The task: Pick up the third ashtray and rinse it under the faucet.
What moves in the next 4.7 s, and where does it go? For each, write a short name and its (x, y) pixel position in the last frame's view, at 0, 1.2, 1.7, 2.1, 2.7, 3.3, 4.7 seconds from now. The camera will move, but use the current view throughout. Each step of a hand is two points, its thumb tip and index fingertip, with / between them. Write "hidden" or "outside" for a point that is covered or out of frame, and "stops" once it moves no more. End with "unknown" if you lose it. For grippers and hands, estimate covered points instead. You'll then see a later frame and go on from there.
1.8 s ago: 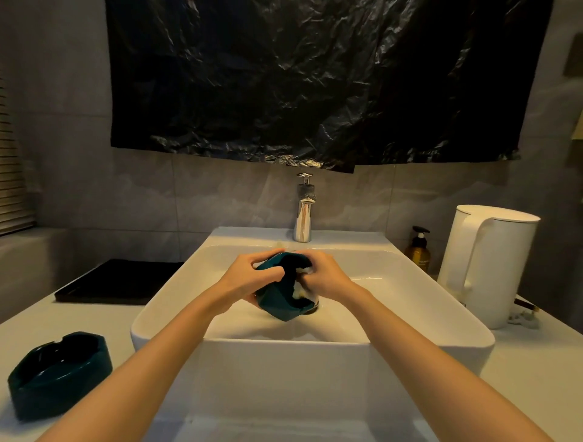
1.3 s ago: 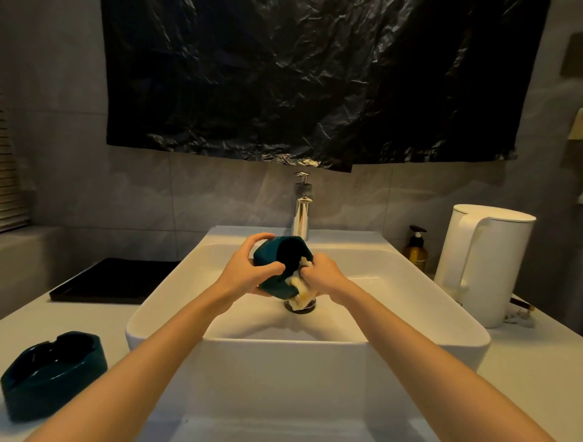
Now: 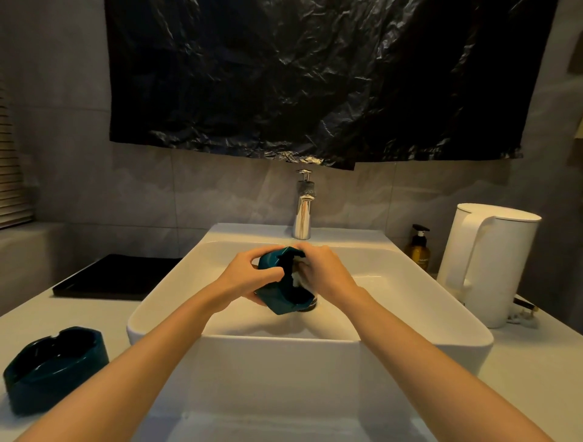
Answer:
dark teal faceted ashtray: (283, 281) (286, 257) (303, 246) (298, 233) (267, 246) (258, 261) (276, 265)
cream wiping cloth: (299, 273) (305, 270) (317, 259) (310, 246) (293, 236) (266, 247) (278, 233)
left hand: (281, 269)/(284, 247) (285, 263)/(278, 228) (290, 240)/(296, 244) (285, 223)/(292, 226) (264, 227)/(265, 231) (253, 237)/(260, 239) (276, 241)/(282, 243)
right hand: (298, 259)/(289, 250) (309, 254)/(306, 246) (320, 238)/(323, 233) (308, 240)/(316, 217) (292, 238)/(296, 220) (270, 264)/(257, 252) (289, 235)/(278, 223)

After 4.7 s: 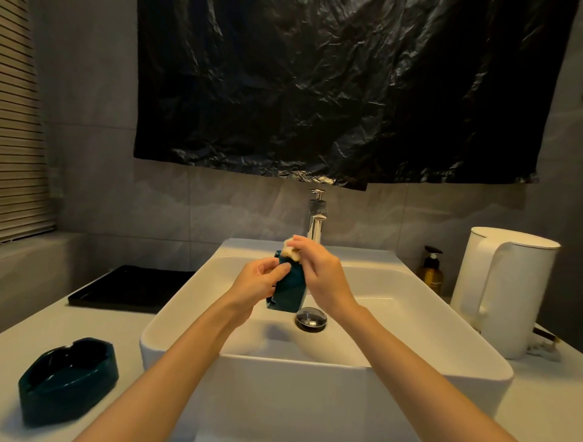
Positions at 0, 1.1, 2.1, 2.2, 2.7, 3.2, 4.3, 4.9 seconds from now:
dark teal faceted ashtray: (287, 284) (286, 284) (306, 268) (310, 275) (313, 268) (292, 285) (306, 275) (321, 268)
cream wiping cloth: (291, 252) (284, 255) (320, 290) (316, 303) (325, 291) (293, 254) (307, 246) (319, 304)
left hand: (288, 260)/(294, 262) (288, 257)/(294, 255) (304, 263)/(309, 255) (307, 267)/(314, 260) (308, 260)/(311, 250) (306, 267)/(304, 263) (316, 280)/(320, 267) (323, 283)/(328, 270)
right hand: (301, 254)/(290, 242) (300, 258)/(282, 252) (312, 237)/(295, 253) (309, 239)/(291, 258) (309, 240)/(306, 246) (302, 251)/(301, 231) (321, 246)/(301, 243) (321, 238)/(301, 259)

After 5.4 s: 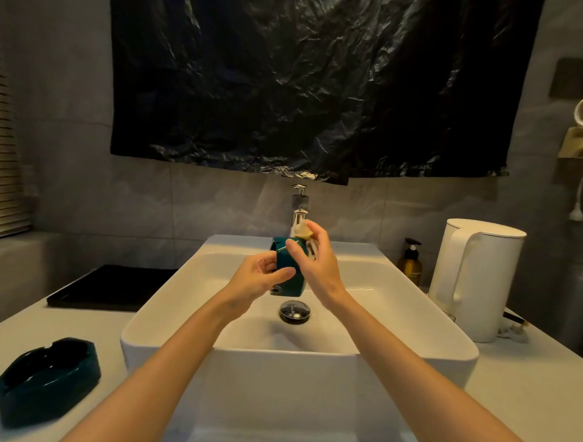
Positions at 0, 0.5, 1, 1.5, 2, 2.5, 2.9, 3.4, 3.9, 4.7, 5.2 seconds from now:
dark teal faceted ashtray: (288, 267) (281, 273) (288, 270) (300, 267) (296, 264) (281, 273) (292, 271) (303, 267) (298, 266) (284, 264) (295, 270)
cream wiping cloth: (304, 235) (288, 234) (291, 231) (301, 300) (313, 285) (281, 234) (290, 233) (312, 294) (316, 286) (279, 233) (284, 239)
left hand: (296, 266)/(294, 252) (294, 272)/(294, 261) (297, 277)/(301, 263) (300, 282)/(306, 266) (296, 263)/(297, 253) (290, 266)/(293, 256) (295, 270)/(297, 258) (300, 276)/(305, 263) (298, 266)/(299, 249) (295, 289)/(298, 268) (296, 300)/(304, 277)
right hand: (288, 242)/(302, 220) (287, 246)/(274, 244) (298, 239)/(280, 243) (303, 231)/(283, 256) (288, 239)/(293, 232) (284, 245)/(271, 241) (300, 234)/(279, 240) (300, 234)/(286, 258) (285, 246)/(293, 234) (291, 237)/(276, 235) (296, 232)/(285, 238)

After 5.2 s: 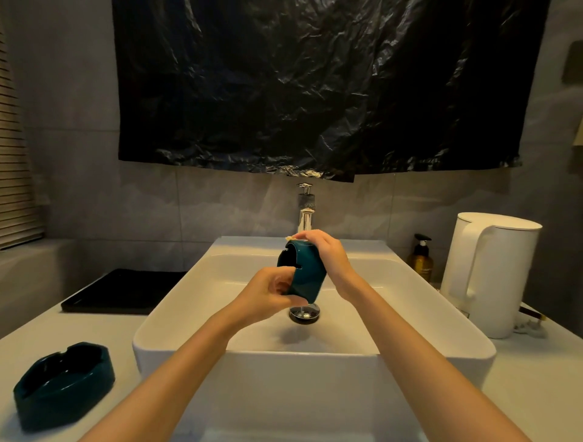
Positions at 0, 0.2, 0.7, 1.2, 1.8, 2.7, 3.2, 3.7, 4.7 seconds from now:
dark teal faceted ashtray: (303, 270) (305, 268) (308, 267) (292, 263) (295, 270) (274, 264) (274, 265) (279, 265) (272, 256)
cream wiping cloth: (291, 239) (299, 254) (318, 293) (296, 227) (294, 234) (281, 233) (290, 239) (311, 239) (309, 260)
left hand: (306, 300)/(312, 277) (306, 298)/(314, 276) (314, 281)/(311, 261) (305, 273)/(300, 254) (307, 288)/(309, 265) (275, 247)/(278, 245) (272, 246)/(278, 244) (271, 247)/(279, 244) (258, 242)/(266, 238)
right hand: (304, 232)/(292, 238) (298, 234)/(288, 251) (295, 241)/(301, 237) (296, 241)/(295, 228) (303, 236)/(284, 241) (294, 240)/(285, 226) (297, 246)/(288, 233) (302, 241)/(305, 218) (300, 246)/(301, 239)

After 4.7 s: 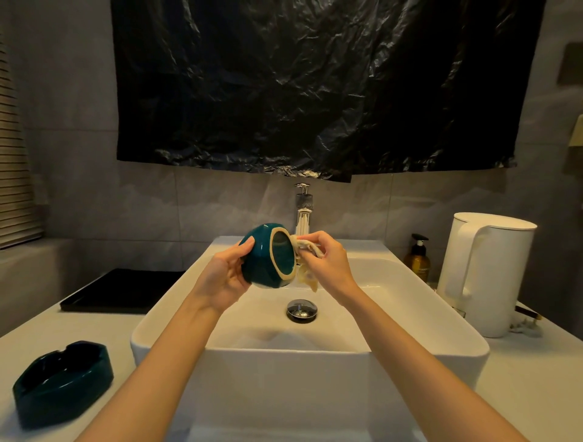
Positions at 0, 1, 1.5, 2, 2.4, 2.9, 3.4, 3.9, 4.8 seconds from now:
dark teal faceted ashtray: (269, 255) (249, 253) (260, 263) (250, 254) (258, 255) (270, 261) stops
cream wiping cloth: (306, 260) (287, 273) (276, 261) (282, 264) (291, 262) (299, 268) (296, 260) (303, 254) (303, 264)
left hand: (255, 241)/(264, 237) (245, 238)/(250, 237) (262, 245)/(266, 245) (243, 238)/(247, 238) (249, 238)/(259, 238) (262, 244)/(270, 242) (267, 245)/(274, 243) (266, 246)/(271, 244) (260, 240)/(269, 240)
right hand: (297, 245)/(298, 239) (271, 268)/(275, 256) (269, 267)/(269, 257) (275, 275)/(275, 265) (283, 264)/(282, 252) (285, 254)/(286, 246) (284, 245)/(287, 237) (293, 235)/(296, 228) (292, 255)/(283, 242)

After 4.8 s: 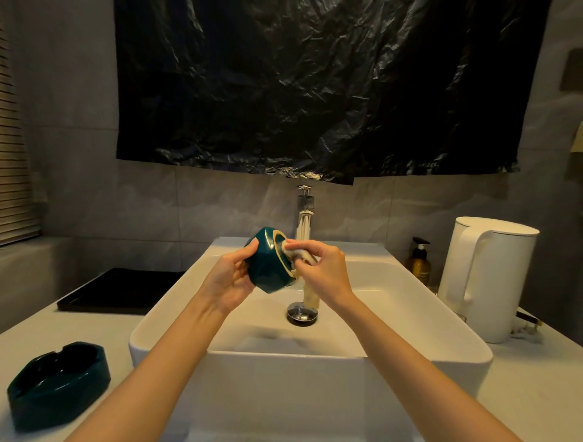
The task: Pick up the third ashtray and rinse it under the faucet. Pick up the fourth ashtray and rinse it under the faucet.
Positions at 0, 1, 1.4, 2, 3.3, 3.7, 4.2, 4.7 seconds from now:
dark teal faceted ashtray: (271, 260) (292, 255) (345, 255) (441, 323) outside outside outside outside
cream wiping cloth: (305, 267) (328, 262) (461, 306) outside hidden hidden hidden hidden
left hand: (261, 242)/(270, 242) (292, 234)/(298, 230) (352, 236)/(349, 228) (458, 332)/(454, 304) outside outside outside outside
right hand: (293, 257)/(284, 244) (310, 245)/(305, 230) (423, 282)/(415, 267) (524, 387)/(511, 362) outside outside outside outside

